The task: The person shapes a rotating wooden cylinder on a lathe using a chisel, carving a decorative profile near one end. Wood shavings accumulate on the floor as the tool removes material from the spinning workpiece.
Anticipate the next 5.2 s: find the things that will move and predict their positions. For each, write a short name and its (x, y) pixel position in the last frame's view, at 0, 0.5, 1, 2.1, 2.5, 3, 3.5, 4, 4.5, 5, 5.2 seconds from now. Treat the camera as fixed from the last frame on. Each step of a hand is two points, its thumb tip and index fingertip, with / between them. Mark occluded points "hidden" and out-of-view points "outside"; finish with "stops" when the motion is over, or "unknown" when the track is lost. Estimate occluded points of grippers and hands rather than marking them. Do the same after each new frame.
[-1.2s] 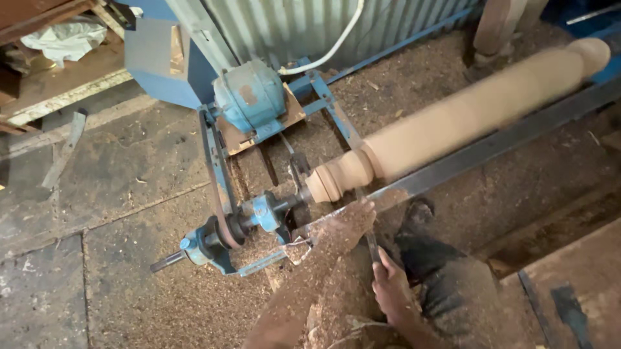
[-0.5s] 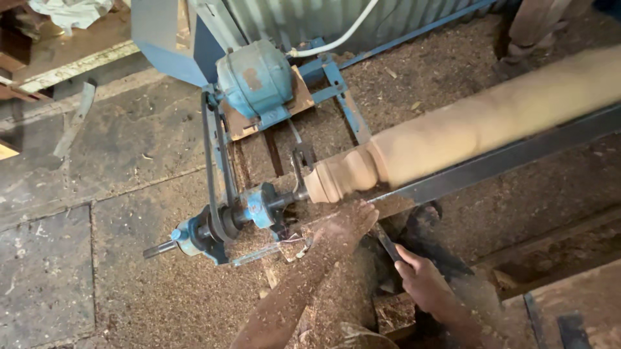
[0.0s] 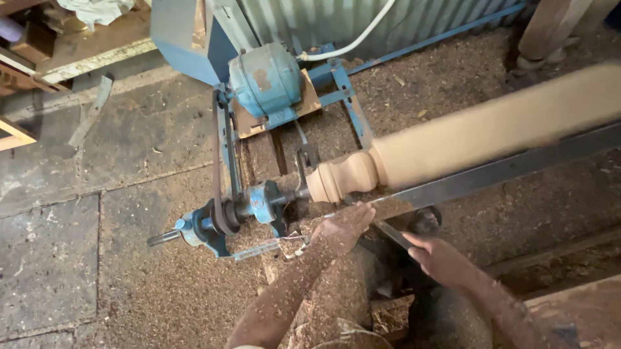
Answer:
long metal turning chisel: (393, 234) (378, 249) (374, 254) (373, 258) (375, 258) (366, 264) (383, 254) (382, 251) (379, 253) (366, 256) (363, 258)
left hand: (356, 229)/(369, 210) (359, 229)/(366, 211) (365, 233)/(372, 216) (343, 250)/(358, 229) (348, 242)/(358, 224) (349, 242)/(359, 223) (358, 236)/(368, 215) (358, 229)/(369, 210) (356, 232)/(364, 210) (358, 230)/(362, 210) (363, 234)/(368, 213)
right hand: (410, 252)/(402, 233) (382, 270)/(382, 253) (378, 277)/(382, 260) (384, 291)/(383, 269) (391, 288)/(390, 268) (373, 295)/(377, 281) (396, 284)/(393, 263) (394, 277)/(392, 260) (387, 275)/(390, 261) (365, 278)/(370, 263) (361, 280)/(368, 265)

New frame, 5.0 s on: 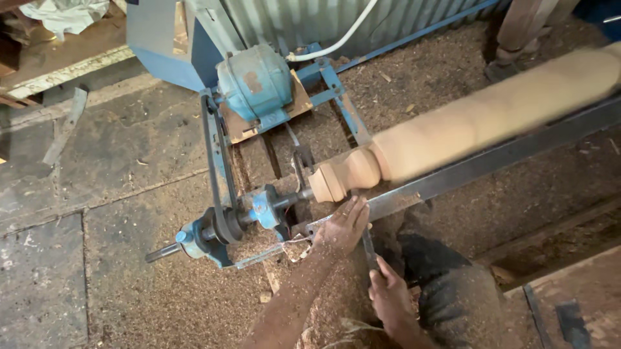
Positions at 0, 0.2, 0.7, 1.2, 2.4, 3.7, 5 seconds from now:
long metal turning chisel: (370, 250) (368, 253) (382, 248) (387, 244) (392, 251) (404, 238) (408, 229)
left hand: (361, 225)/(363, 204) (366, 228)/(370, 208) (367, 229)/(378, 211) (364, 227)/(375, 207) (375, 231)/(390, 213) (379, 220)/(385, 203) (382, 214)/(379, 198)
right hand: (370, 273)/(373, 257) (367, 275)/(372, 259) (386, 275)/(388, 259) (397, 271)/(394, 253) (395, 282)/(398, 261) (420, 266)/(418, 244) (428, 250)/(420, 227)

